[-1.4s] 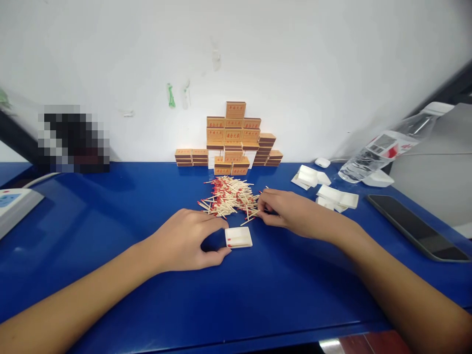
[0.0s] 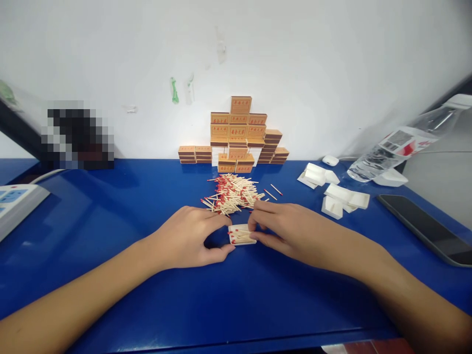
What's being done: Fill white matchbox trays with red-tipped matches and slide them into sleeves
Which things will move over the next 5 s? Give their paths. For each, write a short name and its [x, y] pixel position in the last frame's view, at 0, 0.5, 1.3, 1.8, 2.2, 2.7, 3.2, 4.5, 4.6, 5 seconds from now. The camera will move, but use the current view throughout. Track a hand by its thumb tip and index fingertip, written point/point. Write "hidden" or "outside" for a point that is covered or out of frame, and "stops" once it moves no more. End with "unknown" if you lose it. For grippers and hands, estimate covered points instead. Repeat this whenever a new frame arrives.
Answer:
white matchbox tray: [242, 234] [240, 236] [236, 236] [243, 235] [242, 238] [242, 236] [241, 228] [241, 230] [241, 232] [241, 221]
red-tipped match: hidden hidden hidden [257, 211] [255, 215] [245, 213] [236, 222] hidden hidden hidden
red-tipped match: hidden hidden hidden hidden hidden hidden hidden [248, 201] [243, 198] [240, 213]
left hand: [229, 245]/[230, 231] [229, 244]/[228, 233] [229, 243]/[224, 237] [229, 245]/[233, 231] [229, 247]/[231, 234] [229, 246]/[232, 231] [226, 238]/[227, 225] [229, 238]/[231, 224] [229, 239]/[231, 228] [228, 231]/[230, 217]
right hand: [254, 233]/[255, 238] [248, 235]/[252, 239] [235, 237]/[245, 243] [262, 210]/[261, 211] [258, 216]/[262, 221] [247, 215]/[243, 219] [237, 217]/[245, 221] [257, 203]/[252, 206] [256, 202]/[245, 204] [242, 210]/[248, 215]

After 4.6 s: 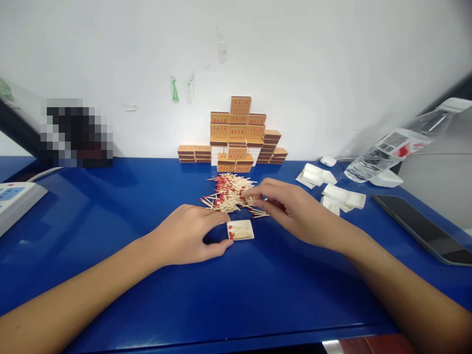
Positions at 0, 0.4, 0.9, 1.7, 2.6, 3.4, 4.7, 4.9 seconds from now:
white matchbox tray: [240, 230] [241, 220] [239, 228] [238, 232] [242, 234] stops
red-tipped match: [243, 197] [240, 211] [239, 225] [238, 232] hidden hidden hidden hidden
few red-tipped matches: hidden hidden hidden hidden [257, 217] [252, 217] [239, 234] [240, 234]
left hand: [228, 237]/[230, 226] [228, 229]/[229, 215] [229, 235]/[229, 221] [228, 241]/[229, 228] stops
right hand: [256, 201]/[245, 203] [242, 208]/[248, 213] [247, 222]/[243, 224] [244, 230]/[245, 232] [261, 222]/[267, 224] [255, 223]/[262, 225] [244, 236]/[250, 240] [247, 234]/[251, 237]

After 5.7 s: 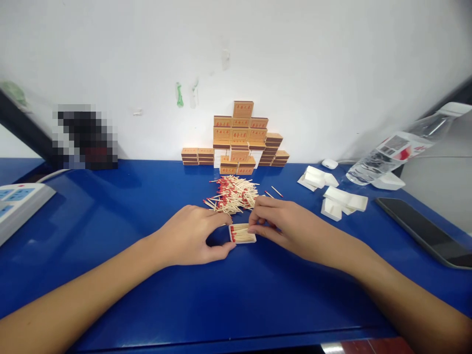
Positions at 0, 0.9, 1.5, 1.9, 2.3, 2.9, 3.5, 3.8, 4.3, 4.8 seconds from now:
white matchbox tray: [243, 233] [249, 262] [242, 233] [244, 236] [245, 234] [242, 228] [245, 233] [245, 234] [243, 229] [242, 223]
red-tipped match: hidden [227, 221] [246, 224] hidden hidden hidden hidden hidden hidden hidden
red-tipped match: [270, 195] [270, 195] [270, 195] [271, 195] [271, 195] [242, 225] hidden hidden hidden hidden
red-tipped match: [277, 191] [277, 191] [277, 191] [277, 191] [277, 191] [277, 191] [277, 191] [276, 193] [264, 191] [246, 217]
left hand: [231, 243]/[229, 232] [230, 274]/[228, 259] [230, 243]/[228, 232] [231, 246]/[231, 233] [232, 243]/[232, 229] [231, 237]/[228, 227] [232, 241]/[233, 227] [233, 242]/[233, 228] [232, 239]/[231, 226] [231, 231]/[230, 218]
right hand: [249, 229]/[254, 234] [232, 224]/[232, 223] [255, 219]/[262, 225] [267, 197]/[267, 201] [274, 195]/[278, 199] [250, 226]/[252, 229] [277, 184]/[281, 187] [270, 189]/[276, 195] [261, 187]/[256, 192] [242, 213]/[250, 218]

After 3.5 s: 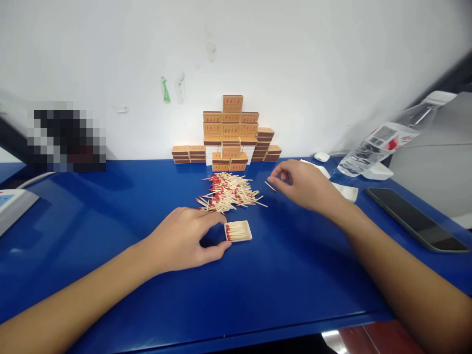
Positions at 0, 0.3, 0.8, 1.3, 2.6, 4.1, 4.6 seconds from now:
white matchbox tray: [238, 231] [238, 232] [236, 227] [235, 220] [239, 229] [239, 232] [238, 228]
red-tipped match: [270, 186] [267, 188] [251, 188] [235, 216] hidden hidden hidden
red-tipped match: [261, 204] [261, 204] [261, 204] hidden [261, 202] [246, 206] [232, 226]
left hand: [225, 240]/[226, 226] [227, 241]/[226, 226] [225, 237]/[224, 224] [224, 229]/[223, 217] [226, 238]/[226, 225] stops
right hand: [270, 179]/[274, 183] [263, 185]/[269, 191] [252, 184]/[248, 189] [234, 211]/[243, 215] [266, 201]/[271, 207] [256, 206]/[262, 212] [243, 225]/[249, 229]

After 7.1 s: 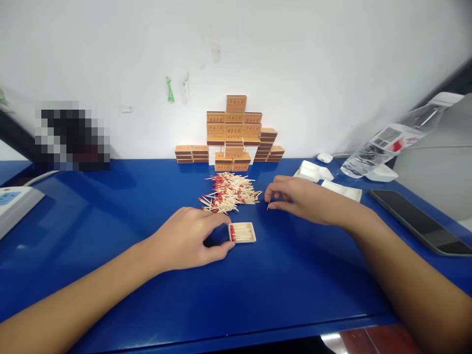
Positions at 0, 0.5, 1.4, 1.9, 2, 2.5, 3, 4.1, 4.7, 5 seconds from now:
red-tipped match: [268, 205] [241, 228] hidden hidden hidden hidden hidden hidden hidden hidden
red-tipped match: hidden hidden [251, 205] [242, 225] [260, 233] [257, 225] [242, 231] [237, 231] [235, 233] hidden
right hand: [270, 203]/[269, 203] [247, 222]/[252, 228] [257, 205]/[262, 208] [244, 227]/[247, 226] [248, 218]/[250, 219] [261, 226]/[269, 229] [253, 231]/[255, 235] [241, 230]/[242, 232] [238, 233]/[243, 236] [245, 221]/[247, 226]

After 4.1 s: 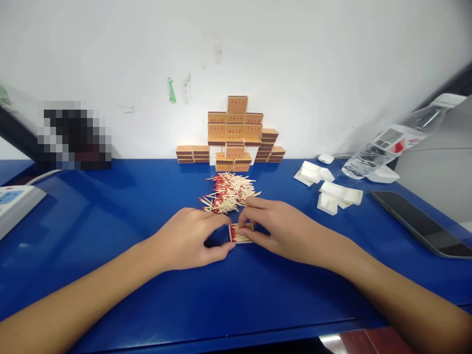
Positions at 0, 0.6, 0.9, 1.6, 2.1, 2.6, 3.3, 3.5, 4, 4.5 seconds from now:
red-tipped match: hidden hidden hidden [256, 194] [238, 221] hidden hidden hidden hidden hidden
red-tipped match: hidden hidden hidden [247, 208] [246, 207] [246, 207] [254, 210] [257, 206] [238, 225] [241, 226]
right hand: [241, 231]/[243, 232] [239, 233]/[244, 236] [246, 221]/[248, 227] [261, 195]/[266, 199] [245, 221]/[245, 224] [253, 206]/[259, 209] [259, 209]/[266, 215] [264, 206]/[270, 212] [244, 226]/[249, 229] [251, 224]/[254, 229]

